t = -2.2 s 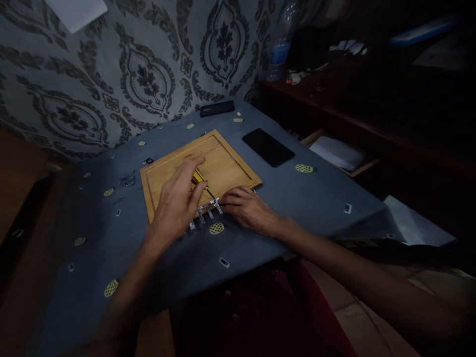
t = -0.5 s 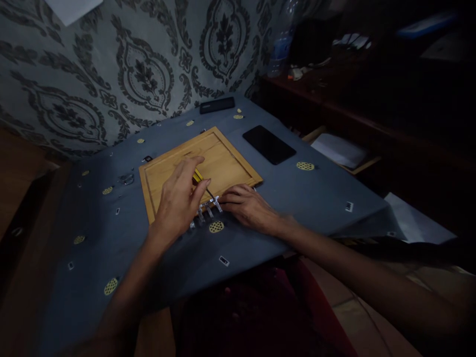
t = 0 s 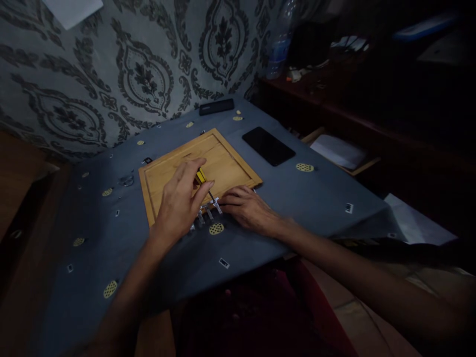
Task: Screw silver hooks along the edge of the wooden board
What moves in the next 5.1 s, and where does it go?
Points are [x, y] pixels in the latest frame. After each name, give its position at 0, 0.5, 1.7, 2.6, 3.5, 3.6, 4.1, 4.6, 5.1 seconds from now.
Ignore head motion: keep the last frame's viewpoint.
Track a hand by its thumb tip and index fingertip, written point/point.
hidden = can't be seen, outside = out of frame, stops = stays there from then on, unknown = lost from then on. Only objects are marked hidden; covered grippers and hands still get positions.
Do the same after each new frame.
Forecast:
yellow-handled screwdriver: [204, 181] [205, 182] [200, 182] [201, 182] [201, 182] [201, 183] [200, 184] [194, 181] [199, 184]
left hand: [210, 181]/[208, 162] [206, 183]/[209, 162] [197, 183]/[204, 161] [200, 184]/[208, 163] [198, 185]/[209, 161] [199, 185]/[209, 162] [199, 187]/[207, 160] [193, 181]/[196, 160] [199, 183]/[205, 165]

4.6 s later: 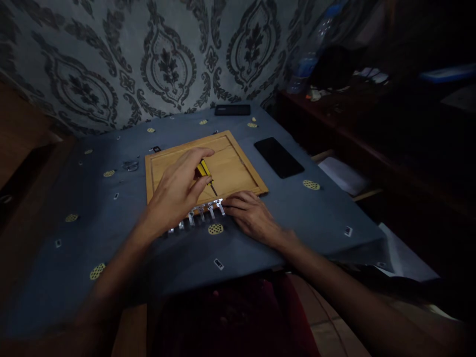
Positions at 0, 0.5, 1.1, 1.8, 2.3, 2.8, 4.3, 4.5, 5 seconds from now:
yellow-handled screwdriver: [207, 176] [212, 180] [215, 181] [213, 181] [211, 180] [215, 182] [219, 181] stops
left hand: [207, 176]/[214, 155] [211, 179]/[221, 162] [219, 182]/[225, 163] [213, 179]/[228, 161] [211, 180]/[225, 163] [216, 182]/[231, 166] stops

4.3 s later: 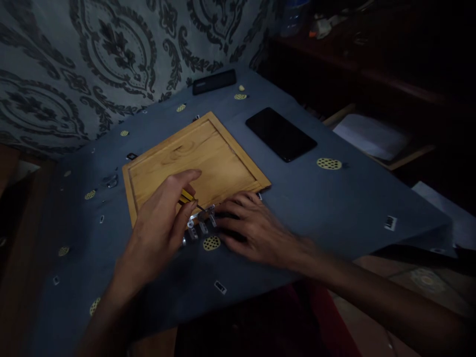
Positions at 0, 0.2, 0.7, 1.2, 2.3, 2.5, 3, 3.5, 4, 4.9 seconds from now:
right hand: [218, 233]/[211, 227] [214, 231]/[211, 226] [216, 228]/[213, 227] [216, 229]/[214, 222] [218, 226]/[215, 229] [215, 227]/[215, 229] [217, 227]/[216, 230] [216, 226]/[214, 229] [215, 226]/[215, 229] [221, 222]/[212, 221]

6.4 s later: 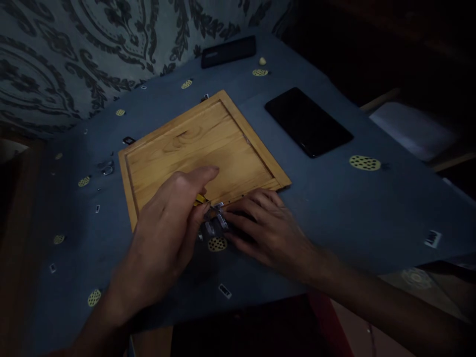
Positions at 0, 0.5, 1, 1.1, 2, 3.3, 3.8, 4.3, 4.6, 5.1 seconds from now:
yellow-handled screwdriver: [203, 200] [201, 197] [155, 176] stops
left hand: [202, 203]/[219, 173] [201, 200]/[214, 170] [148, 171]/[143, 164] [145, 171]/[142, 164] [101, 187]/[94, 183] [104, 187]/[97, 183] [106, 188]/[102, 181] [110, 193]/[106, 184] [108, 192]/[105, 184] [184, 204]/[184, 201]
right hand: [226, 229]/[221, 217] [225, 228]/[220, 221] [224, 227]/[218, 222] [224, 228]/[217, 224] [222, 230]/[217, 227] [223, 229]/[219, 224] stops

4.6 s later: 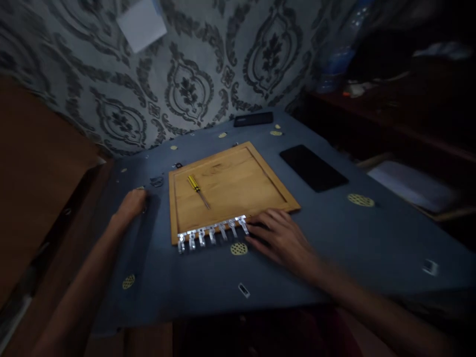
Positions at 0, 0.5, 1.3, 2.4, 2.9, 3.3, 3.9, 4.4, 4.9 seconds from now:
left hand: [156, 199]/[154, 193] [223, 209]/[221, 208] [242, 220]/[244, 218] [243, 222]/[245, 212] [248, 221]/[242, 212] [258, 222]/[242, 219] [241, 217]/[245, 220] [202, 190]/[203, 188] [195, 171]/[191, 169]

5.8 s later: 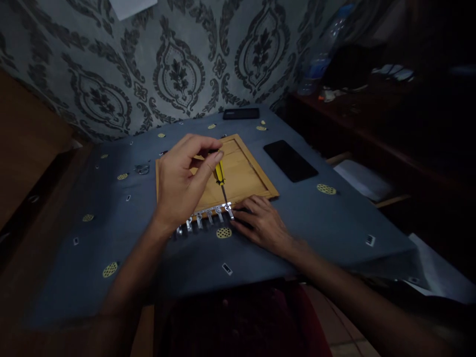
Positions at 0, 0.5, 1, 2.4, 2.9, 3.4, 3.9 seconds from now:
yellow-handled screwdriver: [221, 179] [229, 183] stops
left hand: [220, 153]/[224, 149] [231, 163]/[235, 163] [232, 164]/[236, 164] [226, 173]/[235, 167] stops

